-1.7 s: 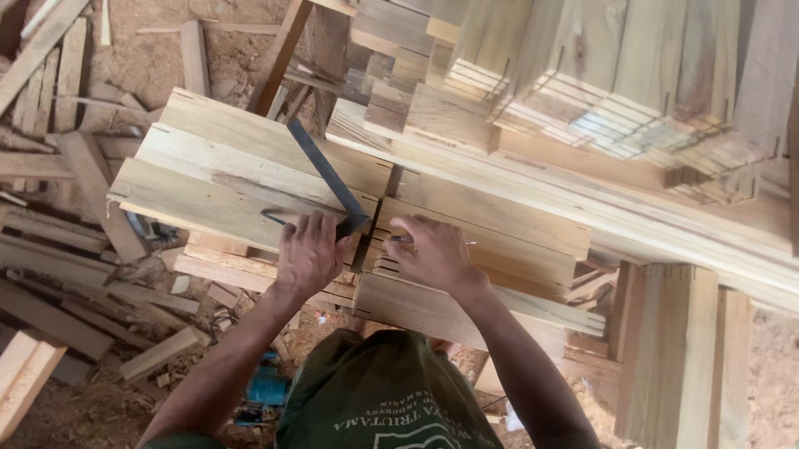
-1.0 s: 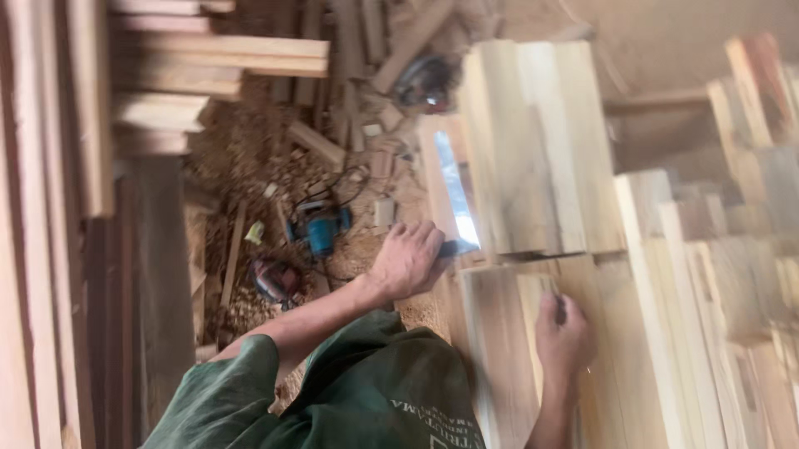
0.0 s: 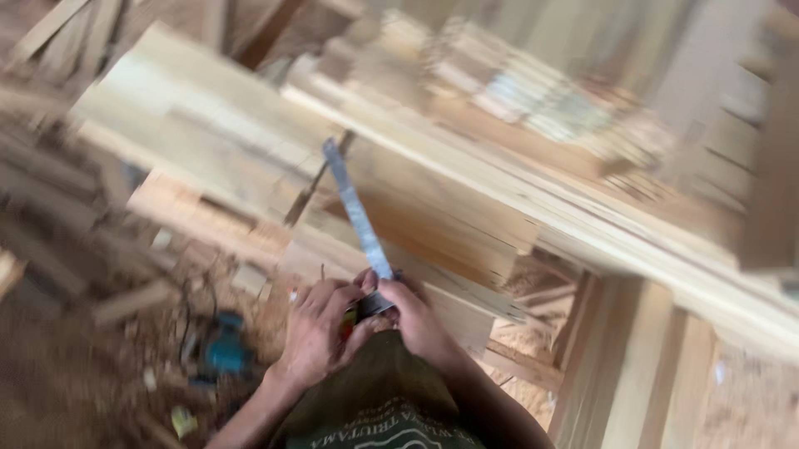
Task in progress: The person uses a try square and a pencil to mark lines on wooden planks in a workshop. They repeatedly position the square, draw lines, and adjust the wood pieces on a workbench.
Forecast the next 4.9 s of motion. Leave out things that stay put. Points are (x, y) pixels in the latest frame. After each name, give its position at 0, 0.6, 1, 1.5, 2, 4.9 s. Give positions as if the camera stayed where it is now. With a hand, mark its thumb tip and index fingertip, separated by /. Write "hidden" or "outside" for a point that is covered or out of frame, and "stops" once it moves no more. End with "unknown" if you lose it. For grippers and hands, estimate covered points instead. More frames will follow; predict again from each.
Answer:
metal try square: (363, 231) (412, 287) (429, 448) outside outside hidden
green and black tape measure: (348, 324) (351, 323) outside outside outside hidden
yellowish slotted plank: (181, 162) hidden hidden hidden hidden (202, 174)
left hand: (374, 323)/(359, 290) (334, 379)/(381, 293) outside/(416, 433) outside outside (294, 233)/(233, 201)
right hand: (384, 285)/(370, 288) (339, 334)/(349, 315) (346, 436)/(362, 415) outside outside (551, 222)/(557, 224)

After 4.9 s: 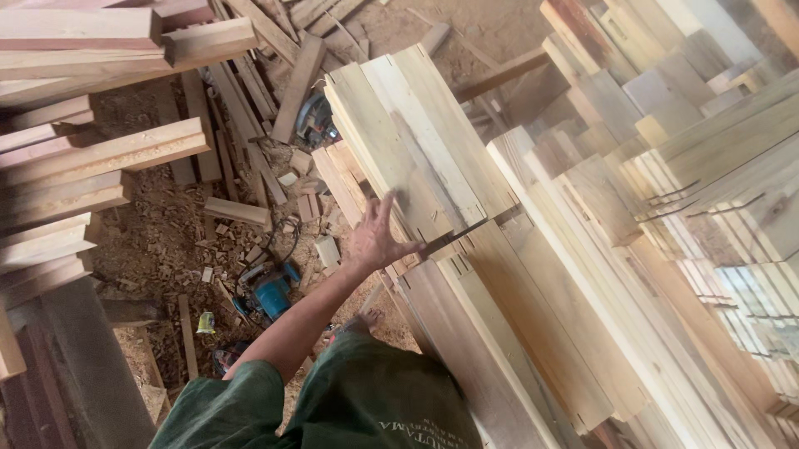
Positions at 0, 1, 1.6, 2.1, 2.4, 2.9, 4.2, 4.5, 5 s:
yellowish slotted plank: (387, 156) (358, 129) (400, 252) outside (504, 424) (516, 413) (506, 375) (507, 370) (520, 424)
tan slotted plank with dark knot: hidden (401, 185) (401, 185) (401, 185) (401, 185) (401, 185) (381, 160) (376, 154) (356, 153)
slotted plank with grey streak: (502, 355) (502, 355) (502, 355) (502, 355) (502, 355) (495, 384) (492, 376) (498, 375) (509, 378)
left hand: (421, 251)/(390, 190) (377, 165)/(352, 164) (323, 275)/(323, 259) (414, 363)/(436, 343) (425, 342)/(429, 324) (425, 302)/(422, 264) (409, 250)/(397, 205) (395, 208)/(362, 181) (349, 183)/(345, 189)
right hand: (673, 412)/(680, 420) (518, 352)/(531, 349) (613, 436)/(608, 432) outside outside outside outside outside outside

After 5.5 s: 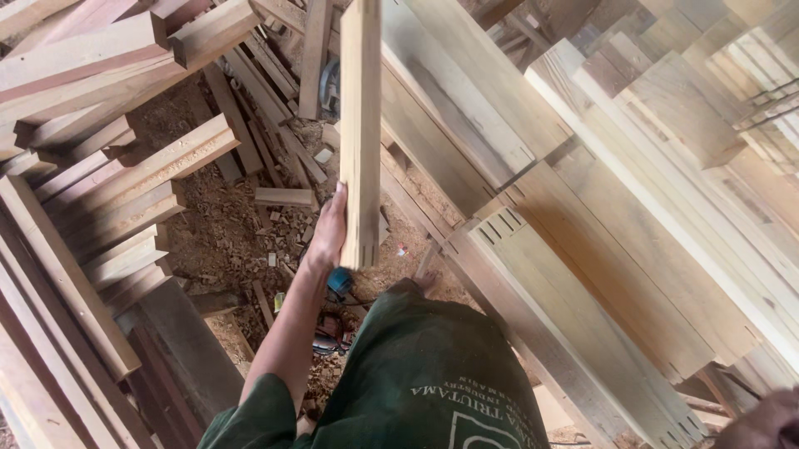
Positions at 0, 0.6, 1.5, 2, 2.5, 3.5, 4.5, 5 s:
dark pencil: (756, 444) (716, 350) (638, 332) (646, 409) outside outside outside hidden
yellowish slotted plank: (568, 352) (568, 352) (568, 352) (568, 352) (528, 342) (557, 359) (534, 342) (543, 343)
tan slotted plank with dark knot: (360, 131) (569, 320) (580, 294) (566, 309) (559, 305) (602, 322) (610, 312) (610, 312)
slotted plank with grey streak: (593, 334) (593, 334) (593, 334) (593, 334) (547, 327) (579, 340) (566, 333) (574, 334)
left hand: (341, 188)/(367, 195) (460, 295)/(465, 283) (489, 231)/(499, 203) (470, 237)/(480, 208) (463, 235)/(473, 214) (487, 228)/(495, 206) (452, 250)/(459, 226) (453, 247)/(458, 220)
right hand: (745, 373)/(761, 365) (562, 343)/(572, 306) (617, 319)/(626, 315) outside outside/(662, 444) outside/(692, 448) outside outside

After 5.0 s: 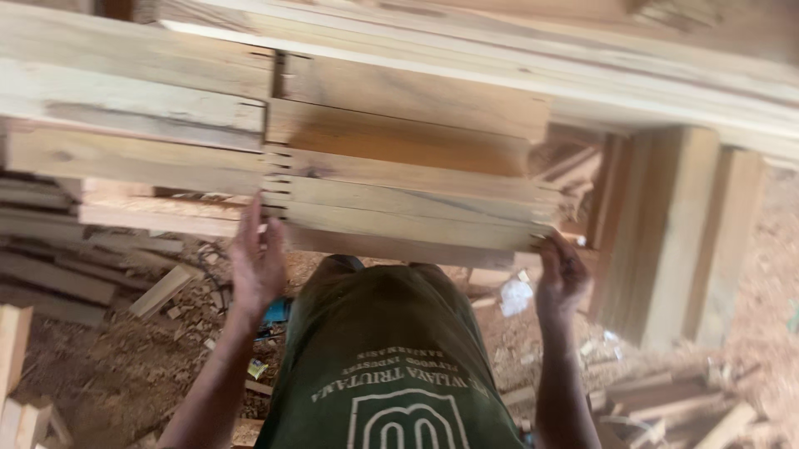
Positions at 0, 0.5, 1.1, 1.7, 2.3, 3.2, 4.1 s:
whitish slotted plank: (131, 106) (131, 106) (148, 78) (124, 91) (35, 24) (406, 135) (406, 150)
left hand: (272, 218)/(260, 189) (237, 147)/(193, 121) outside outside outside (255, 126)/(254, 111) (268, 152)/(270, 143)
right hand: (550, 247)/(553, 232) (556, 228)/(556, 211) (556, 199)/(554, 187) (576, 233)/(581, 221) (223, 89)/outside (484, 117)/(490, 108) (576, 189)/(562, 173)

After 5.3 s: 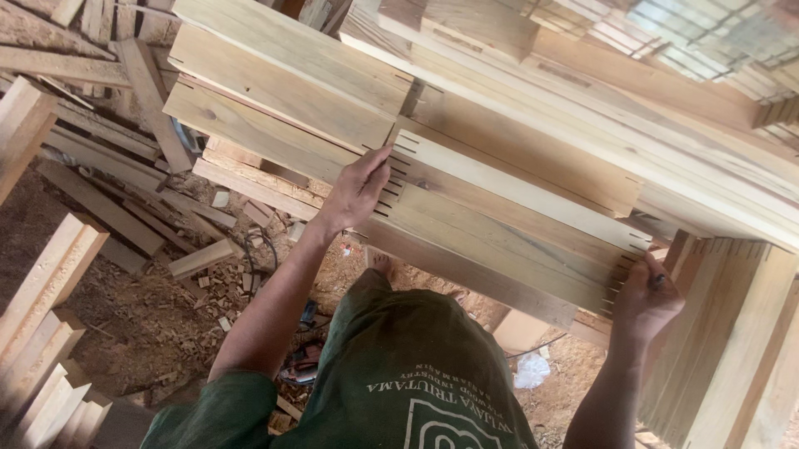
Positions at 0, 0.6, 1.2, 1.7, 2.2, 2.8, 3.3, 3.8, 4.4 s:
pale beige slotted plank: (295, 52) (295, 52) (287, 44) (273, 81) (375, 290) (458, 323) (469, 299) (489, 294) (492, 280)
left hand: (387, 167)/(393, 143) (369, 120)/(368, 84) (308, 86)/(319, 22) (284, 95)/(245, 38) (373, 316)/(382, 264) (457, 344)/(463, 309) (474, 317)/(488, 296) (387, 258)/(343, 219) (390, 244)/(358, 210)
right hand: (647, 264)/(643, 250) (649, 264)/(651, 249) (660, 265)/(651, 259) (615, 242)/(620, 231) (469, 328)/(471, 287) (580, 382)/(619, 361) (572, 352)/(584, 337) (575, 339)/(577, 331) (589, 332)/(599, 315)

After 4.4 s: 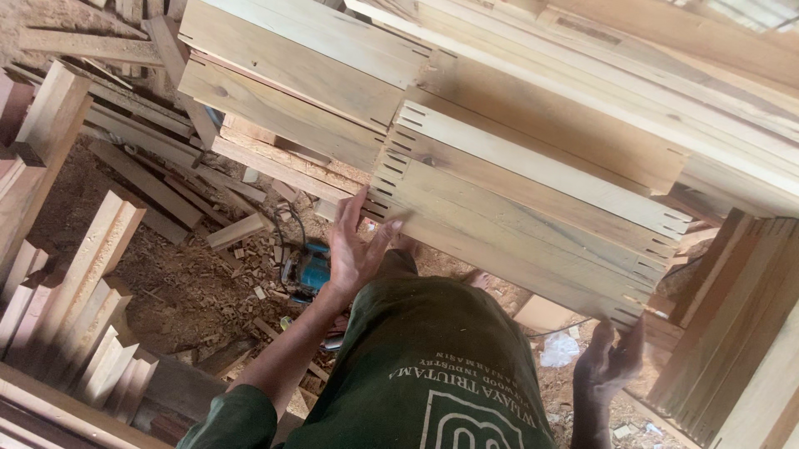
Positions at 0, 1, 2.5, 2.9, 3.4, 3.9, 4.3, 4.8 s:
dark pencil: hidden hidden (625, 346) (629, 345) (640, 351) (651, 357) (661, 362) (639, 345)
yellowish slotted plank: (509, 239) (509, 239) (478, 251) (482, 250) stops
pale beige slotted plank: (502, 263) (501, 263) (460, 269) (462, 268) (461, 268) (471, 270) (468, 272) (463, 269)
slotted plank with grey streak: (521, 217) (521, 217) (521, 217) (521, 217) (499, 232) stops
left hand: (395, 223)/(364, 188) (400, 219)/(370, 185) (376, 206)/(357, 176) (376, 209)/(363, 179) (382, 194)/(372, 157) (384, 192)/(374, 155) (366, 219)/(362, 182) (371, 228)/(362, 184)
right hand: (611, 321)/(625, 302) (617, 325)/(644, 308) (615, 319)/(626, 303) (616, 319)/(626, 304) (629, 301)/(649, 282) (647, 301)/(655, 281) (641, 338)/(637, 326) (627, 326)/(630, 312)

